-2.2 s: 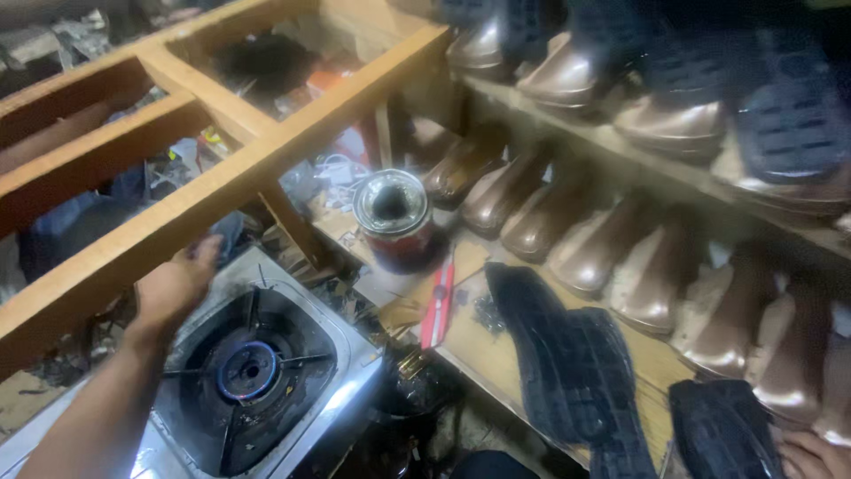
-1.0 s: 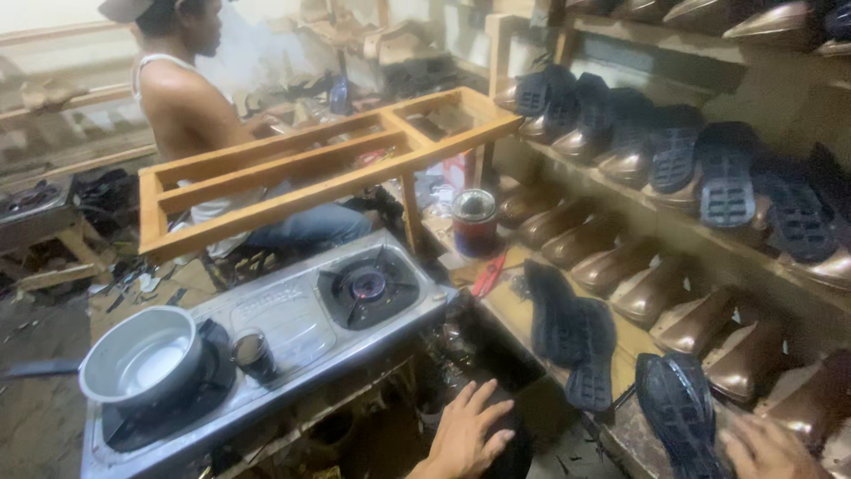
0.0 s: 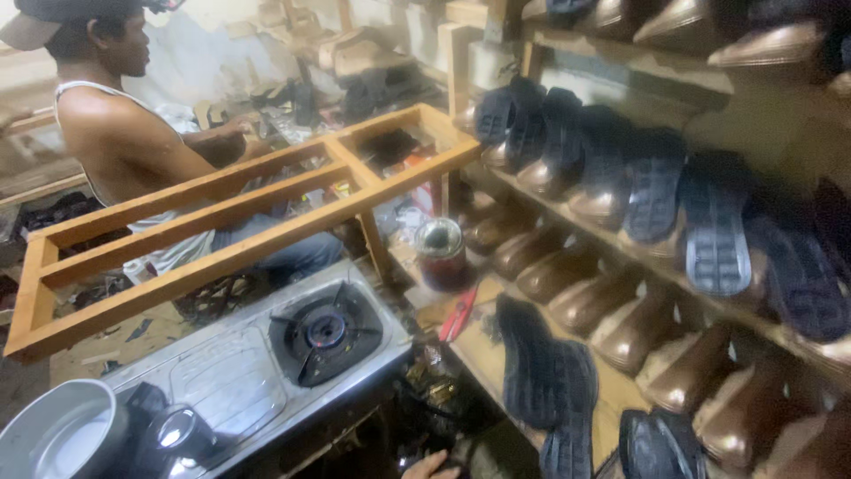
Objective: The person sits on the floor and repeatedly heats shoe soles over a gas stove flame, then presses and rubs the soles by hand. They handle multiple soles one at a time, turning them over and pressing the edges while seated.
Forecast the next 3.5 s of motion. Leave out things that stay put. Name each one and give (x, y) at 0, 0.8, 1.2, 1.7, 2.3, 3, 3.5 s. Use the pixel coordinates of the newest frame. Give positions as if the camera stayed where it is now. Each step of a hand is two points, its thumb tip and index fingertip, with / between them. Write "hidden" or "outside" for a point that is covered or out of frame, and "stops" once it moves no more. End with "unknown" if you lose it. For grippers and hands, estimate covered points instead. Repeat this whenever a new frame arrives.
left hand: (464, 472)/(465, 452) outside outside outside/(629, 455) outside/(581, 425) (516, 407)/(540, 344) (465, 391)/(487, 334)
right hand: outside/(651, 457) outside outside outside/(602, 475) outside/(579, 459) outside/(653, 451) outside/(605, 473)

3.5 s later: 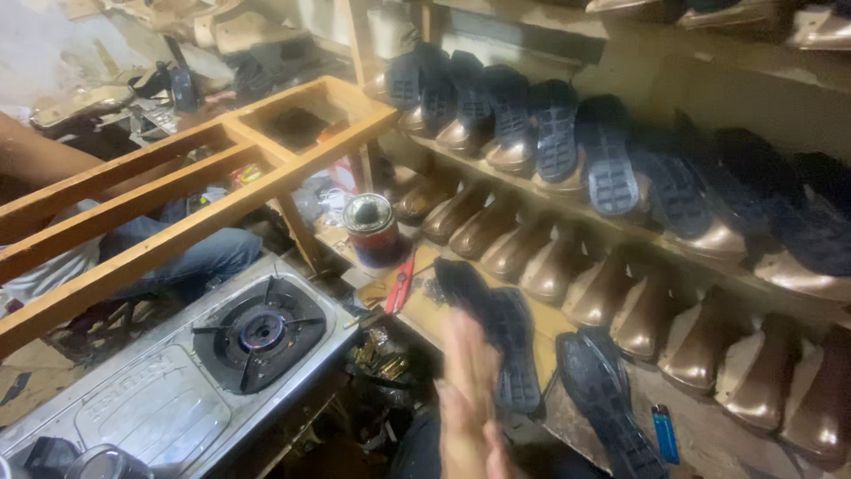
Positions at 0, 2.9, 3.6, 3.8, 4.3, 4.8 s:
bronze shoe on a last: (596, 290) (596, 290) (596, 290) (572, 281) (568, 307) (439, 380)
right hand: (634, 464)/(565, 394) (566, 344)/(581, 319) (545, 309)/(566, 281) (553, 305)/(581, 279) (594, 350)/(603, 314) outside/(471, 426)

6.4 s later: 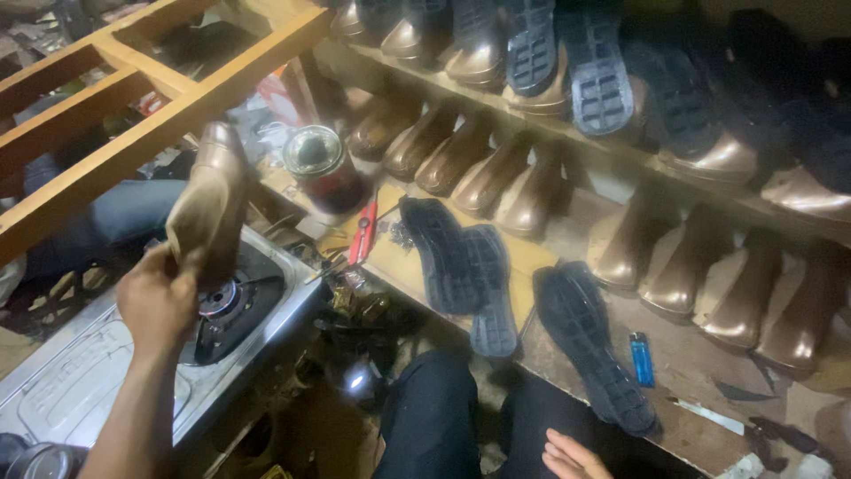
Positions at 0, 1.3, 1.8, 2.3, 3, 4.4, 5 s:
bronze shoe on a last: (210, 206) (496, 463) (503, 455) (522, 441) (522, 441) (438, 470) outside
black rubber sole: (489, 290) (487, 280) (547, 324) (361, 347) (227, 296) (594, 433) outside
left hand: (202, 258)/(188, 252) (441, 460)/(437, 426) (465, 434)/(475, 404) (400, 385)/(402, 361) (216, 321)/(177, 274) outside/(546, 435) (458, 447)/(499, 432)
right hand: (555, 465)/(548, 436) (493, 357)/(494, 314) (607, 357)/(601, 327) (410, 402)/(412, 361) (257, 306)/(258, 281) (592, 458)/(585, 422) outside

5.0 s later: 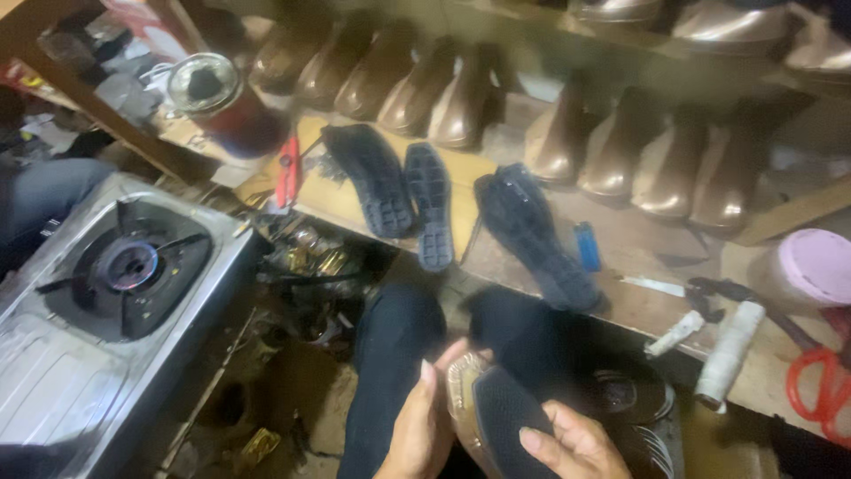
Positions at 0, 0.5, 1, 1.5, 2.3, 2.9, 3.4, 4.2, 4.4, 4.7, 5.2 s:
bronze shoe on a last: (465, 399) (466, 399) (458, 395) (464, 386) (430, 307) (452, 324) (459, 348) (477, 366) (482, 370) (475, 359) (475, 354)
black rubber sole: (512, 426) (521, 433) (492, 417) (494, 422) (456, 345) (458, 363) (449, 383) (473, 400) (477, 403) (488, 391) (489, 396)
left hand: (427, 365)/(468, 344) (431, 373)/(463, 350) (436, 376)/(466, 354) (449, 392)/(470, 361) (411, 317)/(415, 287) (425, 336)/(431, 318) (411, 351)/(418, 344) (453, 391)/(450, 362) (463, 398)/(466, 367) (461, 396)/(449, 368) (462, 407)/(460, 375)
right hand: (527, 435)/(520, 421) (533, 451)/(526, 441) (511, 439)/(505, 433) (510, 442)/(506, 438) (458, 345)/(459, 334) (466, 361)/(482, 367) (482, 395)/(491, 390) (496, 400)/(504, 395) (496, 399)/(505, 396) (513, 379)/(515, 346) (506, 392)/(506, 368)

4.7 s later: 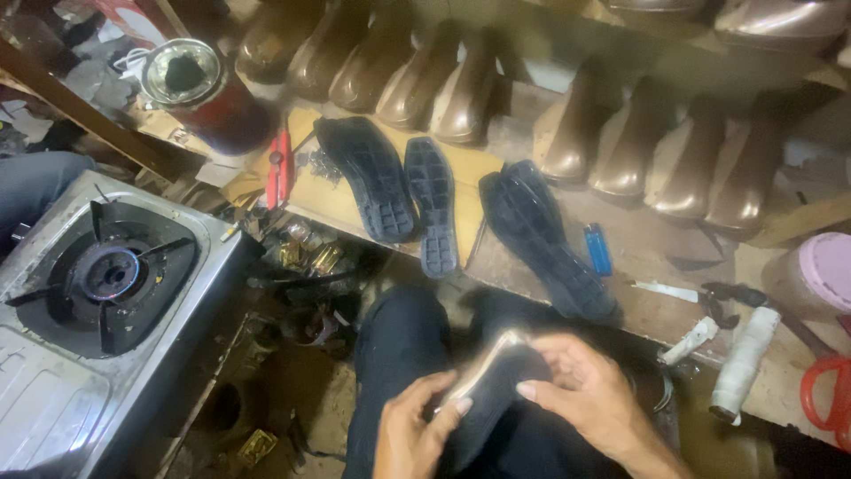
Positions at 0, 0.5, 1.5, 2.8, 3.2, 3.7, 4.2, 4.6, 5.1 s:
bronze shoe on a last: (481, 367) (480, 361) (478, 385) (467, 418) (443, 411) (444, 435) (442, 370) (455, 379) (470, 380)
black rubber sole: (495, 399) (495, 403) (501, 401) (475, 438) (457, 439) (431, 456) (444, 395) (454, 413) (472, 407)
left hand: (467, 405)/(454, 375) (469, 416)/(466, 383) (490, 389)/(468, 333) (471, 427)/(466, 393) (444, 431)/(443, 398) (437, 451)/(441, 424) (418, 404)/(414, 363) (445, 403)/(445, 374) (448, 406)/(444, 384)
right hand: (520, 388)/(521, 352) (511, 397)/(511, 373) (510, 391)/(513, 374) (475, 428)/(487, 408) (457, 448)/(477, 420) (446, 454)/(467, 438) (469, 408)/(473, 374) (465, 402)/(481, 396) (496, 412)/(502, 375)

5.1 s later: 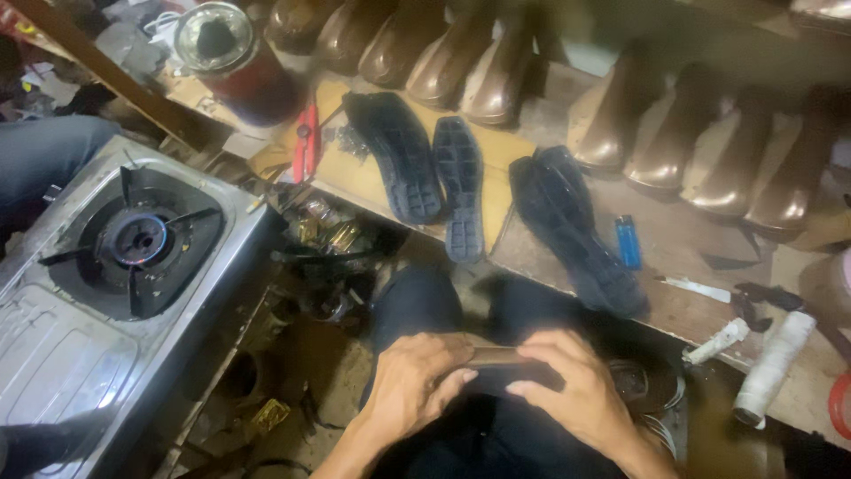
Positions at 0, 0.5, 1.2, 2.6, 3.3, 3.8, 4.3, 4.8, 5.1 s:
bronze shoe on a last: (492, 355) (497, 363) (508, 385) (453, 410) (489, 406) (487, 420) (496, 409) (497, 413) (512, 394)
black rubber sole: (492, 381) (494, 390) (535, 404) (480, 402) (519, 401) (516, 423) hidden hidden hidden
hammer with white-wrapped handle: (778, 358) (778, 358) (778, 358) (782, 340) (614, 457) (586, 440) (592, 434) (587, 401) (610, 440)
left hand: (471, 377)/(468, 356) (470, 388)/(467, 362) (497, 421)/(522, 346) (444, 350)/(455, 308) (479, 303)/(484, 289) (488, 327)/(482, 305) (533, 403)/(487, 315) (537, 408)/(495, 319) (547, 425)/(532, 336)
right hand: (514, 387)/(523, 353) (520, 382)/(539, 354) (521, 417)/(541, 340) (800, 308)/(821, 291) (578, 435)/(570, 397) (553, 422)/(551, 406) (566, 417)/(566, 423) (558, 364)/(570, 405) (598, 428)/(581, 402)

